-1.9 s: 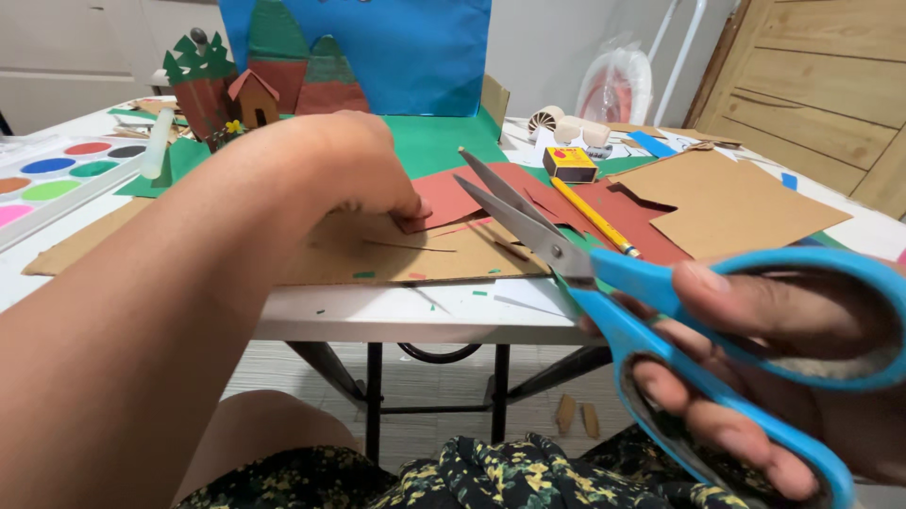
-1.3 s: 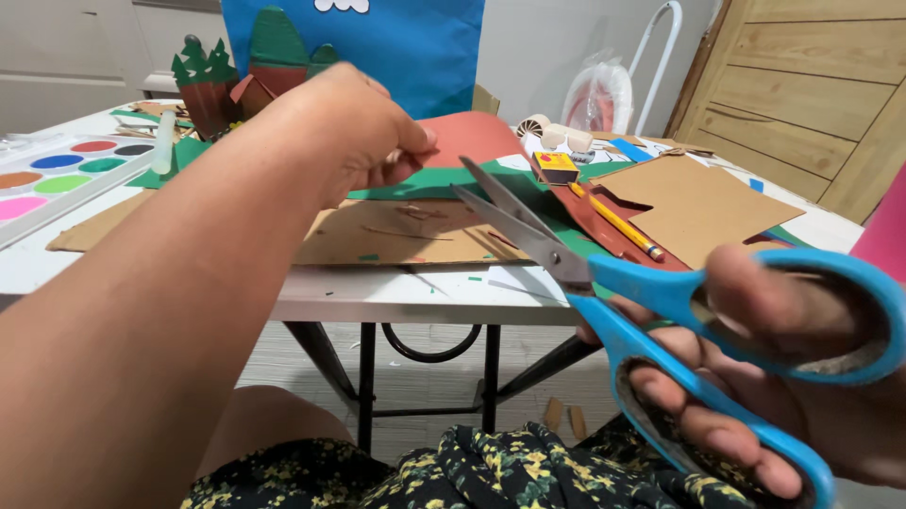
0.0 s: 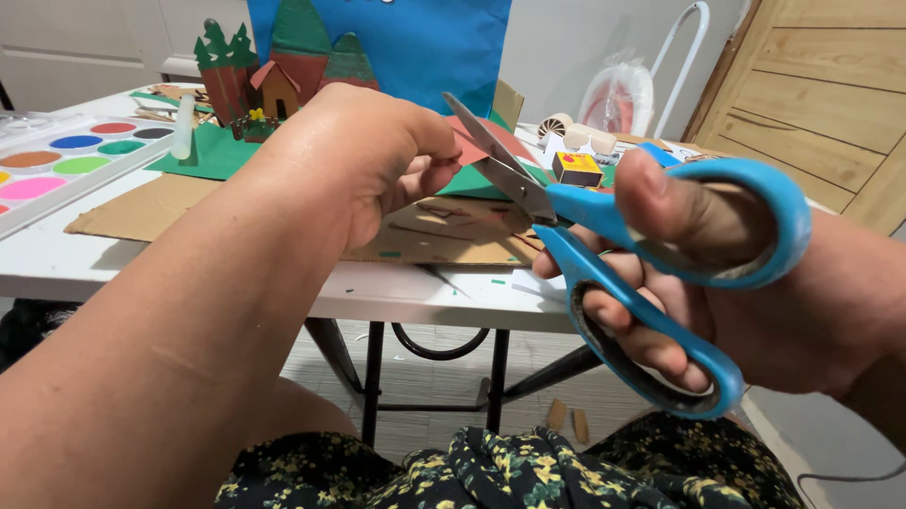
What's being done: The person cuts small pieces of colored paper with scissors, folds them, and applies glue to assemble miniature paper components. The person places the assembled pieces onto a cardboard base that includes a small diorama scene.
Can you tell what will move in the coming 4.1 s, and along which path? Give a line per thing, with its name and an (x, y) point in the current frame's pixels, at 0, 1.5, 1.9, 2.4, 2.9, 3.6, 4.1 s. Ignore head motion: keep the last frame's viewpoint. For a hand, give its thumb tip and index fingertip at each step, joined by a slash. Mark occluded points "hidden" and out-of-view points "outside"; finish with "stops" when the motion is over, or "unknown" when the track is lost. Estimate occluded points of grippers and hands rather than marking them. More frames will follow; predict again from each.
blue-handled scissors: (573, 223) (732, 176) (854, 302) stops
red paper sheet: (498, 143) (479, 223) stops
red paper strip: hidden (431, 123) (460, 129) (538, 122) (512, 129) (523, 147) (535, 159)
thin wooden stick: (432, 233) (432, 233) (432, 233) (429, 239) (433, 215) (445, 152) (427, 155)
left hand: (370, 218)/(369, 241) (351, 183)/(358, 183) (453, 149)/(452, 135) (379, 231)/(365, 224) (388, 188)/(382, 202) (473, 176)/(476, 191) (495, 182)/(492, 208)
right hand: (642, 161)/(555, 266) (686, 217)/(711, 184) (671, 120)/(673, 101) (549, 155)/(540, 154) (515, 156)/(504, 160) (527, 170)/(514, 181) (543, 185)/(537, 177)

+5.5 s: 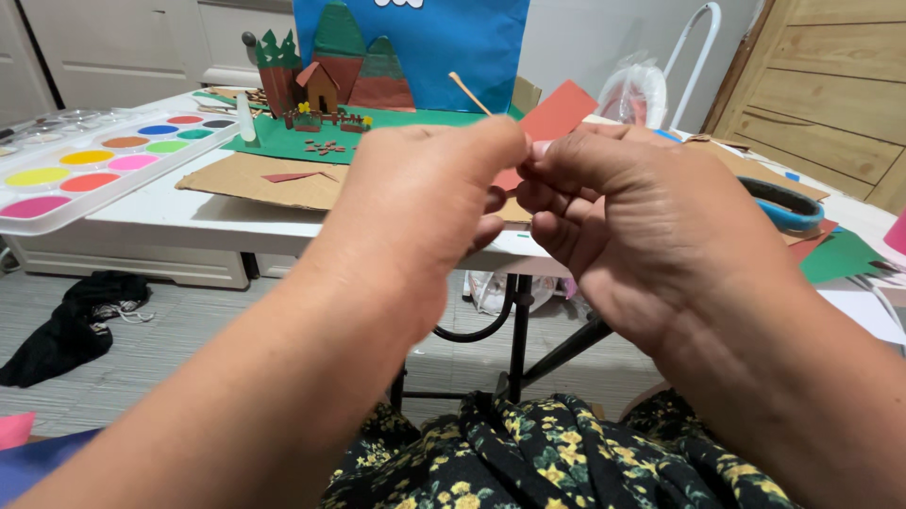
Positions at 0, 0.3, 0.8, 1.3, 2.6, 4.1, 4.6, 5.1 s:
red paper strip: (553, 119) (572, 114) (577, 118) (529, 103) (486, 221) stops
thin wooden stick: (473, 96) (478, 95) (486, 106) (447, 85) (418, 215) (404, 225) stops
white glue bottle with orange tip: hidden hidden hidden hidden (790, 130) (478, 113) (479, 109) (551, 71)
left hand: (512, 142)/(511, 168) (515, 128)/(497, 173) (533, 143)/(528, 161) (483, 133)/(471, 148) (451, 262)/(434, 215) (448, 257)/(406, 231) stops
right hand: (550, 151)/(554, 157) (558, 157)/(554, 149) (552, 169)/(546, 143) (649, 166)/(691, 111) (784, 119)/(788, 133) (477, 92)/(467, 97) (472, 91)/(472, 81) (562, 60)/(562, 41)

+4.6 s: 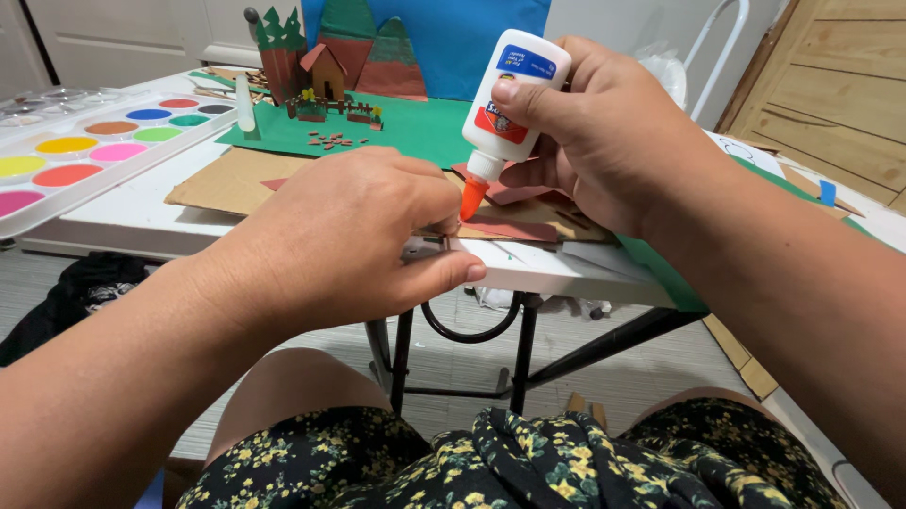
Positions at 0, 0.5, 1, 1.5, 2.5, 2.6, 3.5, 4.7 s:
red paper strip: (507, 230) (507, 230) (507, 230) (507, 230) (507, 230) (507, 230) (507, 230) (441, 202)
thin wooden stick: (428, 236) (424, 235) hidden hidden (508, 316) (514, 308) (503, 194) (398, 170)
white glue bottle with orange tip: (511, 106) (589, 65) (566, 130) (533, 155) stops
left hand: (473, 271)/(426, 237) (465, 271)/(426, 241) (425, 195)/(408, 203) (425, 346)/(412, 354) (463, 377)/(475, 359) (480, 338)/(492, 330) (481, 197)/(464, 191) (363, 161)/(366, 161)
right hand: (502, 85)/(500, 74) (600, 52)/(599, 31) (577, 117)/(573, 106) (631, 106)/(639, 82) (539, 315)/(523, 301) (539, 310)/(522, 298) (559, 183)/(543, 213) (456, 212)/(458, 199)

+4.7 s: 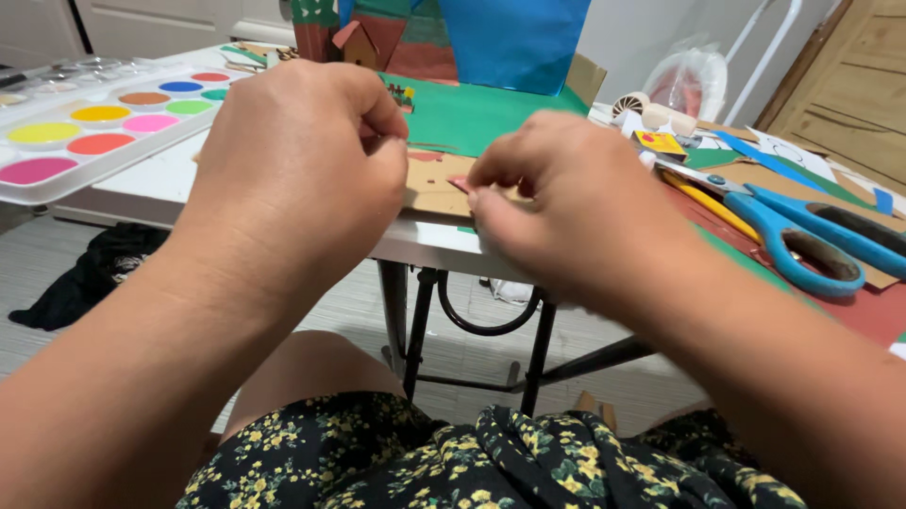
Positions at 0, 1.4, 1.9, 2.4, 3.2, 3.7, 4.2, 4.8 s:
red paper strip: (464, 185) (471, 200) (468, 202) (468, 200) (471, 198) stops
thin wooden stick: (422, 150) (448, 186) (446, 190) (447, 189) (442, 189) hidden hidden hidden
left hand: (386, 139)/(389, 139) (416, 185)/(421, 179) (405, 195)/(418, 201) (404, 192)/(419, 201) (408, 177)/(421, 169) (435, 186)/(442, 196) (433, 183)/(444, 178) (420, 141)/(433, 139)
right hand: (479, 196)/(482, 184) (490, 279)/(490, 232) (485, 286)/(487, 234) (485, 290)/(486, 235) (483, 288)/(484, 230) (487, 288)/(487, 238) (487, 289)/(487, 236) (497, 294)/(493, 227)

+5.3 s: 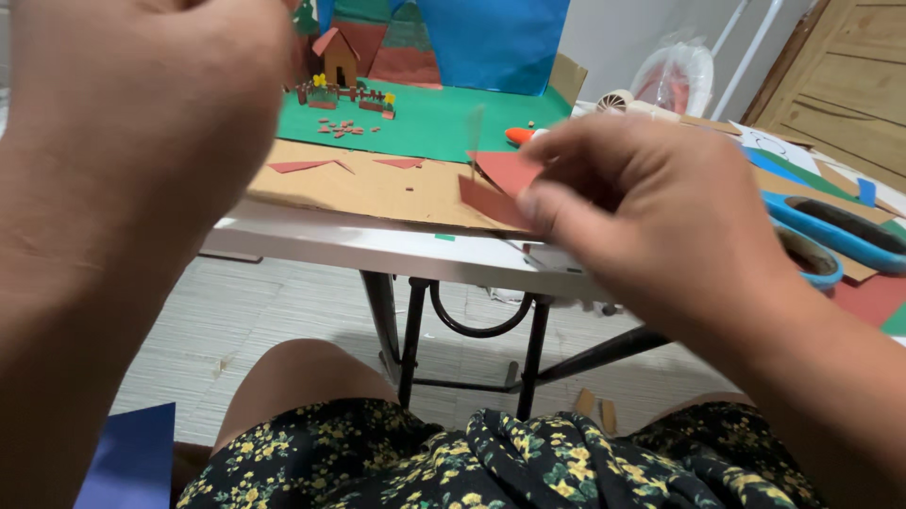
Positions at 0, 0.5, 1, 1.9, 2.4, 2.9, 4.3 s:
red paper strip: (495, 204) (547, 55) (565, 77) (557, 79) (549, 84) (582, 132) (558, 126)
thin wooden stick: (474, 144) outside outside outside outside (565, 9) hidden
left hand: (286, 49)/(301, 44) (438, 27)/(451, 75) (456, 47)/(494, 84) (431, 92)/(483, 119) (530, 56)/(553, 100) (538, 81)/(523, 82) (526, 38)/(502, 76)
right hand: (537, 200)/(535, 172) (628, 37)/(621, 19) (636, 51)/(632, 18) (621, 46)/(617, 19) (605, 59)/(604, 27) (570, 47)/outside (564, 39)/(600, 52)

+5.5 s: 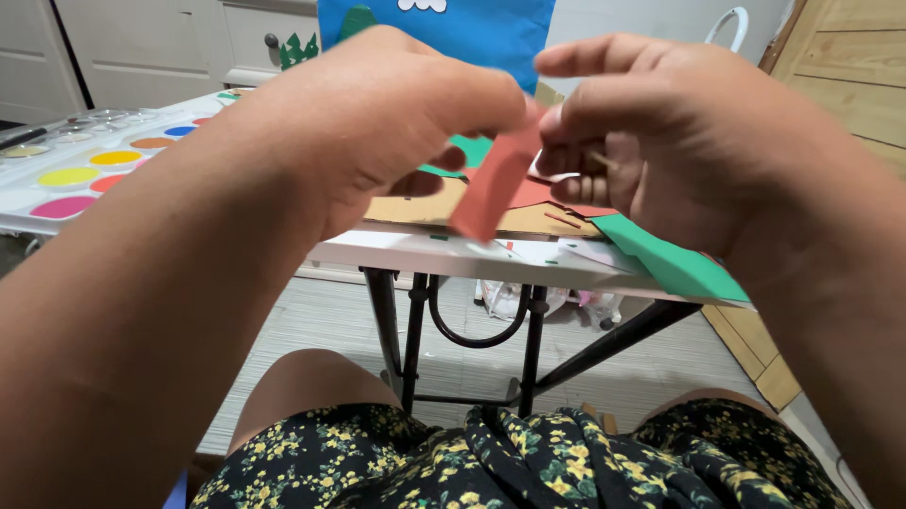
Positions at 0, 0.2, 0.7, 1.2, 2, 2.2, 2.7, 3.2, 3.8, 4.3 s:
red paper strip: (495, 181) (511, 90) (481, 83) (467, 98) (516, 57) (513, 66) (506, 66) (491, 59) (486, 50) (484, 45)
thin wooden stick: (597, 157) (594, 132) (567, 147) (560, 155) (601, 129) (615, 121) hidden hidden hidden hidden
left hand: (505, 173)/(470, 189) (521, 12)/(514, 58) (531, 73)/(532, 81) (530, 90)/(529, 95) (492, 95)/(497, 120) (486, 86)/(468, 83) (484, 87)/(469, 66) (465, 80)/(438, 55) (461, 89)/(431, 70) (464, 86)/(436, 68)
right hand: (561, 114)/(535, 67) (577, 83)/(587, 89) (561, 90)/(569, 99) (552, 91)/(559, 102) (584, 73)/outside (555, 55)/outside (510, 116)/outside (490, 122)/(483, 9) (521, 102)/(496, 84) (504, 109)/(481, 81)

